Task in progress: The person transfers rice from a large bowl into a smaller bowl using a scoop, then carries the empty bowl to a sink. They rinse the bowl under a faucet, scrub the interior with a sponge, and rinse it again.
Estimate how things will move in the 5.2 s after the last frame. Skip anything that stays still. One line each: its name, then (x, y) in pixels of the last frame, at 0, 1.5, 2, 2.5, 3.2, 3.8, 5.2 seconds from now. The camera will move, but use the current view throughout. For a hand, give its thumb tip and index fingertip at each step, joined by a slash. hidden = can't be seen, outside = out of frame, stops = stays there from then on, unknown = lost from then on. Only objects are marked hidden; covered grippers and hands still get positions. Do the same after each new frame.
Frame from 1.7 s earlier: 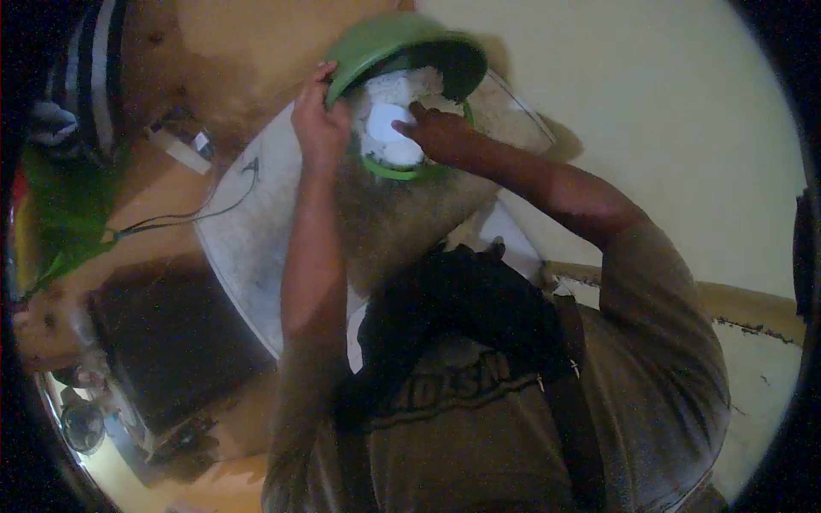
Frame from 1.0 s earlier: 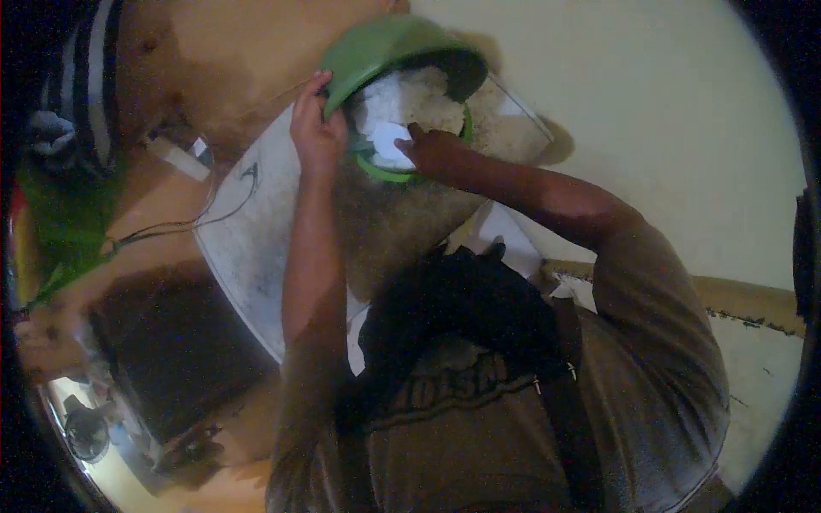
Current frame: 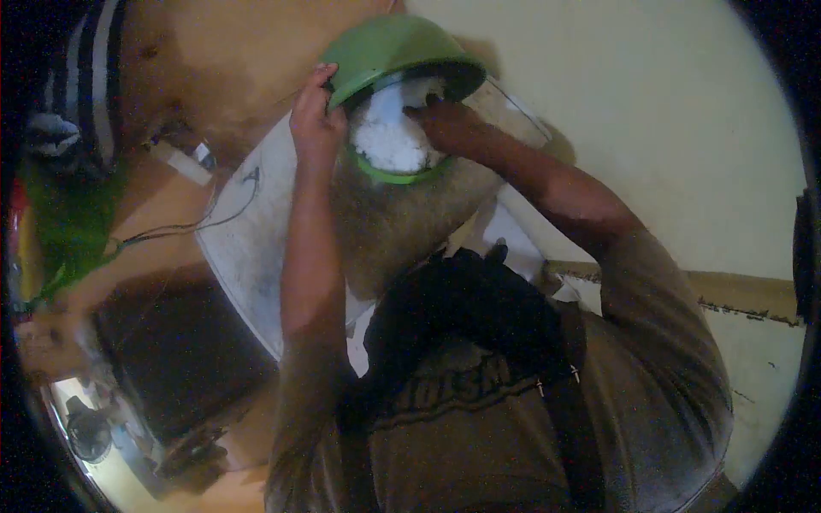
large green plastic bowl: (403, 58) (398, 52) (367, 37) (259, 136) (293, 244) (301, 250) (301, 245)
white plastic rice paddle: (395, 105) (392, 95) (418, 104) (422, 107) (468, 77) (422, 92) (431, 114)
left hand: (329, 99)/(331, 78) (332, 80)/(335, 70) (307, 71)/(306, 62) (235, 182)/(220, 177) (279, 311)/(274, 305) (284, 318)/(286, 316) (283, 320)/(284, 317)
right hand: (416, 120)/(404, 108) (399, 111)/(386, 99) (428, 123)/(413, 102) (444, 125)/(425, 109) (475, 92)/(461, 82) (438, 92)/(440, 90) (448, 108)/(455, 106)

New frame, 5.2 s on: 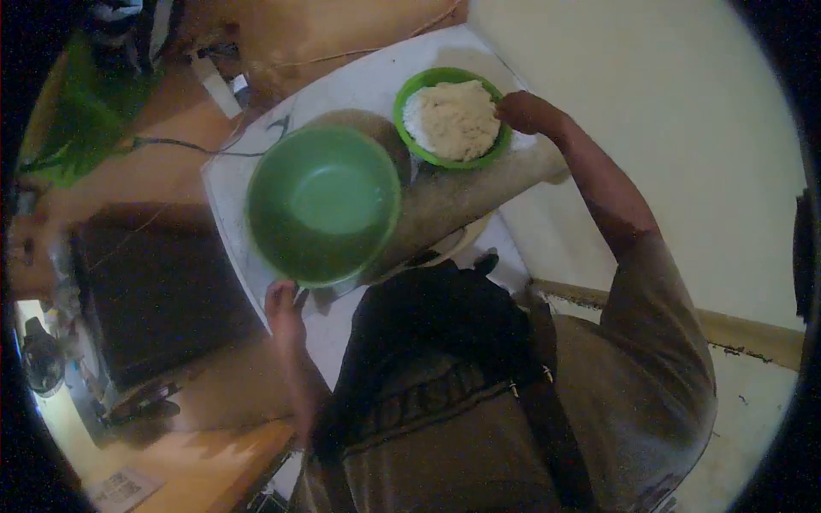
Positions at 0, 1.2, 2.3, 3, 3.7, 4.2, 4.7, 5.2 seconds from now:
large green plastic bowl: (323, 205) (422, 76) (493, 43) (383, 30) (346, 123) (291, 103) (314, 134) (357, 43)
white plastic rice paddle: (485, 110) (382, 84) (461, 62) (493, 89) (310, 131) (457, 90) (436, 91) (394, 67)
left hand: (286, 280)/(287, 278) (351, 131)/(340, 111) (403, 74)/(399, 43) (329, 94)/(310, 72) (333, 213)/(314, 198) (276, 189)/(255, 179) (301, 215)/(284, 206) (280, 132)/(253, 105)
right hand: (503, 110)/(508, 110) (422, 100)/(399, 85) (479, 65)/(482, 60) (516, 103)/(503, 93) (351, 133)/(337, 131) (490, 113)/(474, 90) (467, 105)/(449, 82) (433, 70)/(403, 68)

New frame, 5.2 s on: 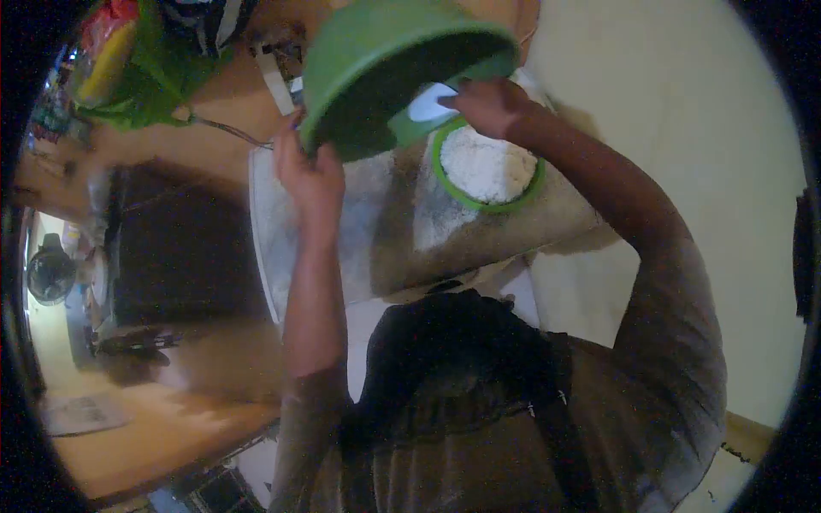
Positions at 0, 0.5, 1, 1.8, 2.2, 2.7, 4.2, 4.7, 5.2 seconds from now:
large green plastic bowl: (405, 74) (462, 62) (336, 200) (326, 224) (335, 216) (366, 161) (507, 183) (479, 190) (479, 190)
white plastic rice paddle: (439, 101) (518, 147) (526, 166) (516, 145) (410, 155) (385, 142) (598, 213) (531, 145) (481, 150)
left hand: (324, 140)/(305, 111) (370, 105)/(363, 69) (318, 262)/(306, 249) (314, 286)/(305, 276) (320, 281)/(312, 272) (307, 232)/(304, 213) (441, 242)/(459, 232) (380, 262)/(383, 248) (349, 381)/(352, 378)
right hand: (474, 110)/(447, 103) (536, 145)/(524, 136) (548, 171)/(544, 162) (517, 147)/(516, 145) (452, 164)/(432, 142) (429, 146)/(423, 139) (566, 215)/(564, 211) (552, 176)/(552, 148) (512, 164)/(512, 150)

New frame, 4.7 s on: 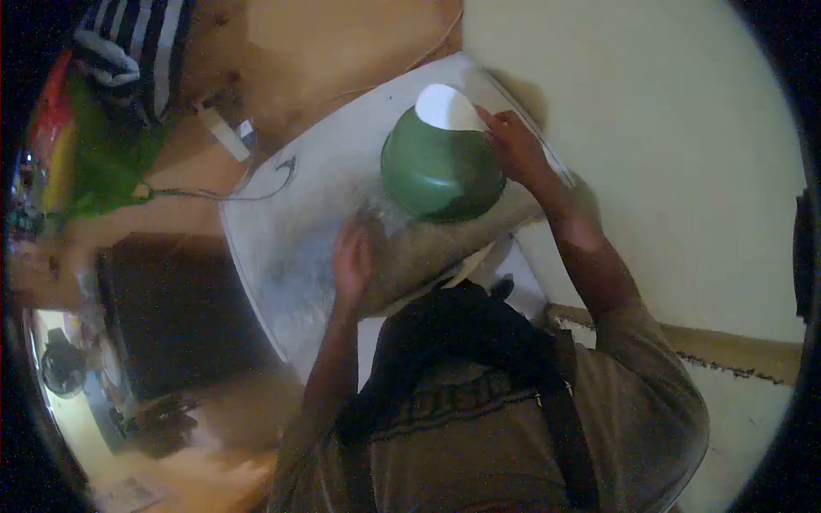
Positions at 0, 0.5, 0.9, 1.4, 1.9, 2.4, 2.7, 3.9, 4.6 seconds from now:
white plastic rice paddle: (457, 112) (427, 127) (338, 248) hidden hidden hidden hidden hidden hidden
left hand: (365, 245)/(364, 232) (369, 365)/(372, 362) (369, 427)/(368, 425) (401, 452)/(396, 443) (366, 459)/(370, 455) outside unknown
right hand: (491, 132)/(485, 108) (460, 132)/(457, 120) (308, 290)/(304, 271) (258, 431)/(264, 422) (250, 456)/(253, 451) (279, 500)/(288, 494) (292, 512)/(296, 503) (282, 509)/(283, 505) outside

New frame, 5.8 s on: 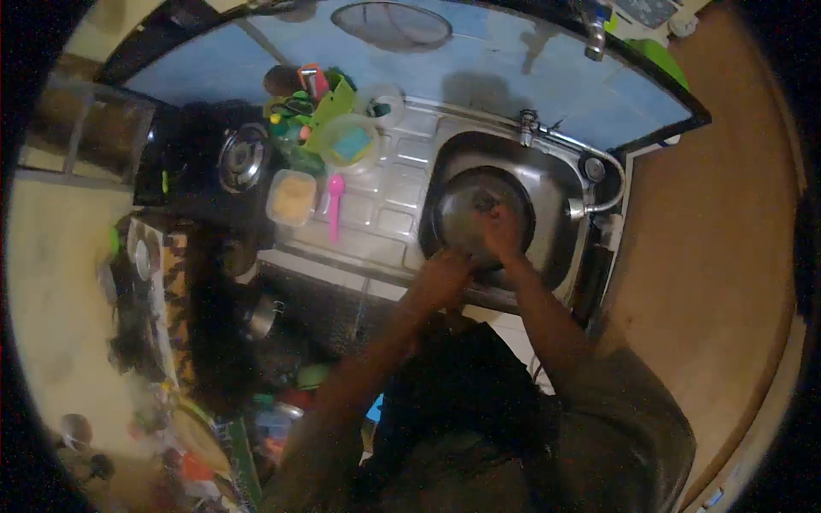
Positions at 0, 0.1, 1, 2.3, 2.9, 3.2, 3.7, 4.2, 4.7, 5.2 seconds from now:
dark round metal pot: (482, 218) (481, 216) (482, 219) (486, 202) (488, 203) (493, 205) (494, 202) (486, 213) stops
small dark scouring pad: (484, 201) (495, 215) (470, 200) hidden hidden hidden hidden hidden hidden hidden
left hand: (467, 277)/(472, 259) (479, 274)/(482, 255) (478, 275)/(470, 262) (464, 249)/(463, 238) (471, 252)/(466, 240) (487, 267)/(482, 257) (488, 265)/(490, 255) (473, 265)/(473, 258) (470, 267)/(474, 261) (485, 265)/(478, 247)
right hand: (480, 212)/(487, 212) (490, 214)/(497, 213) (471, 198)/(472, 190) (485, 233)/(488, 225) (459, 227)/(460, 218) (500, 195)/(498, 186) (454, 203)/(452, 196) (483, 235)/(488, 233) (491, 249)/(483, 242) (455, 219)/(452, 208)

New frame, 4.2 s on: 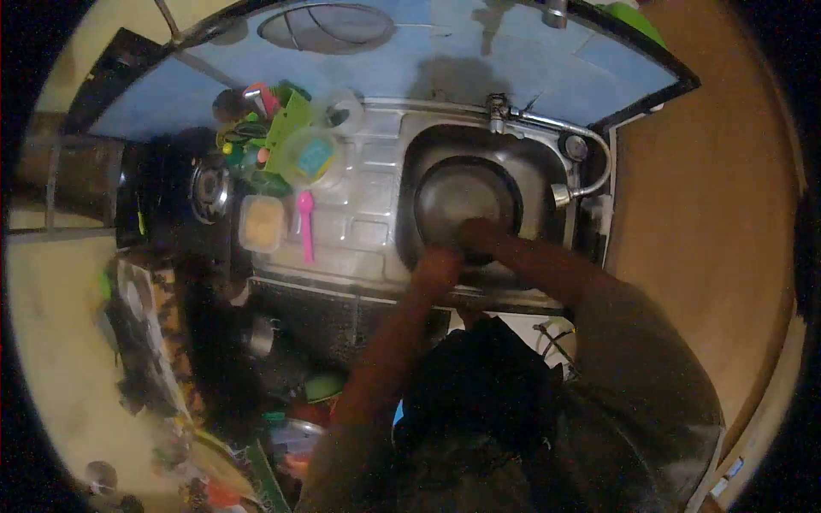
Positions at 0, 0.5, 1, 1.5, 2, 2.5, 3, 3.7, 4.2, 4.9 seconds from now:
small dark scouring pad: hidden hidden hidden (438, 211) (436, 217) (434, 222) (432, 228) hidden hidden (453, 221)
left hand: (458, 267)/(458, 259) (455, 269)/(459, 262) (469, 267)/(461, 248) (471, 273)/(455, 256) (466, 269)/(455, 258) (460, 271)/(451, 266) (482, 271)/(470, 269) (458, 268)/(450, 256) (455, 270)/(455, 261) outside
right hand: (467, 231)/(472, 228) (477, 243)/(469, 237) (436, 218)/(431, 207) (442, 202)/(442, 195) (474, 246)/(481, 239) (477, 220)/(477, 211) (437, 232)/(435, 225) (436, 249)/(437, 253) (447, 203)/(448, 190) (452, 215)/(457, 196)

